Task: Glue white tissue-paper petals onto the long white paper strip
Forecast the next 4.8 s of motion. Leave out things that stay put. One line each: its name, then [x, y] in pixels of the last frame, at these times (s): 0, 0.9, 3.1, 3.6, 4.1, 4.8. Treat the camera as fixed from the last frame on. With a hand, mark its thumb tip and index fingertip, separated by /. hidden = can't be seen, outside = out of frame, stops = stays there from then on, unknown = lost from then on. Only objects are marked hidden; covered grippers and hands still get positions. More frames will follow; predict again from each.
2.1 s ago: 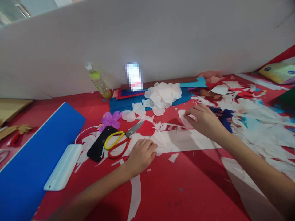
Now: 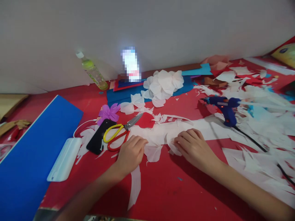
blue hot glue gun: [226, 107] [226, 107] [230, 108] [189, 143] [188, 145] [188, 145]
white tissue-paper petal: [174, 146] [169, 150] [174, 162] stops
left hand: [143, 144]/[149, 145] [141, 150]/[147, 151] [158, 164]/[164, 157] [145, 157]/[150, 155] stops
right hand: [177, 142]/[176, 144] [169, 146]/[169, 149] [215, 115]/[214, 115] [185, 155]/[172, 146] [186, 156]/[173, 150] [185, 156]/[172, 149]

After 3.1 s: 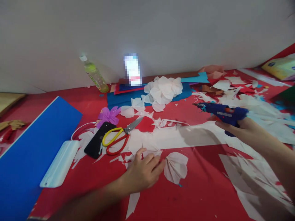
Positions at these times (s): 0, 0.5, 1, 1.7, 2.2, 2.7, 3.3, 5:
blue hot glue gun: [227, 115] [189, 148] [188, 150] [187, 150] [187, 151] [187, 151] [187, 151] [203, 137]
left hand: [159, 169]/[164, 162] [146, 162]/[150, 160] stops
right hand: [214, 122]/[212, 122] [186, 160]/[173, 150] [187, 161]/[173, 155] [186, 161]/[172, 154] [186, 161]/[173, 154] [185, 161]/[173, 155] [185, 161]/[174, 155] [196, 143]/[194, 142]

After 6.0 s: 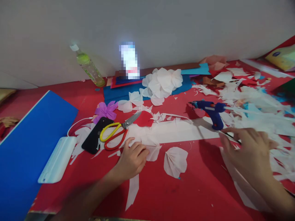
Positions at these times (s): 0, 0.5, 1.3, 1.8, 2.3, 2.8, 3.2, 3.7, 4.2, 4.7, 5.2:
scissors with yellow and red handles: [123, 126] [123, 126] [123, 126] [123, 126] [124, 126] [116, 122] [128, 159] [130, 159] stops
white tissue-paper petal: [176, 162] [172, 162] [166, 144] [166, 143] [170, 147] [170, 147] [170, 147] [170, 147] [170, 147] [171, 147] [171, 151]
left hand: [144, 154]/[149, 154] [146, 156]/[150, 155] [145, 157]/[149, 156] [145, 156]/[149, 156] [119, 136]/[119, 128] [111, 131]/[106, 129] [117, 163]/[120, 155] [120, 165]/[124, 160] stops
right hand: [219, 135]/[218, 133] [169, 157]/[170, 158] [164, 146]/[166, 150] [164, 148]/[164, 151] [180, 143]/[178, 145] [186, 144]/[184, 146] [186, 143]/[184, 145] [184, 144]/[183, 146] [185, 144]/[183, 148] [185, 148]/[181, 148] [182, 158]/[169, 154]

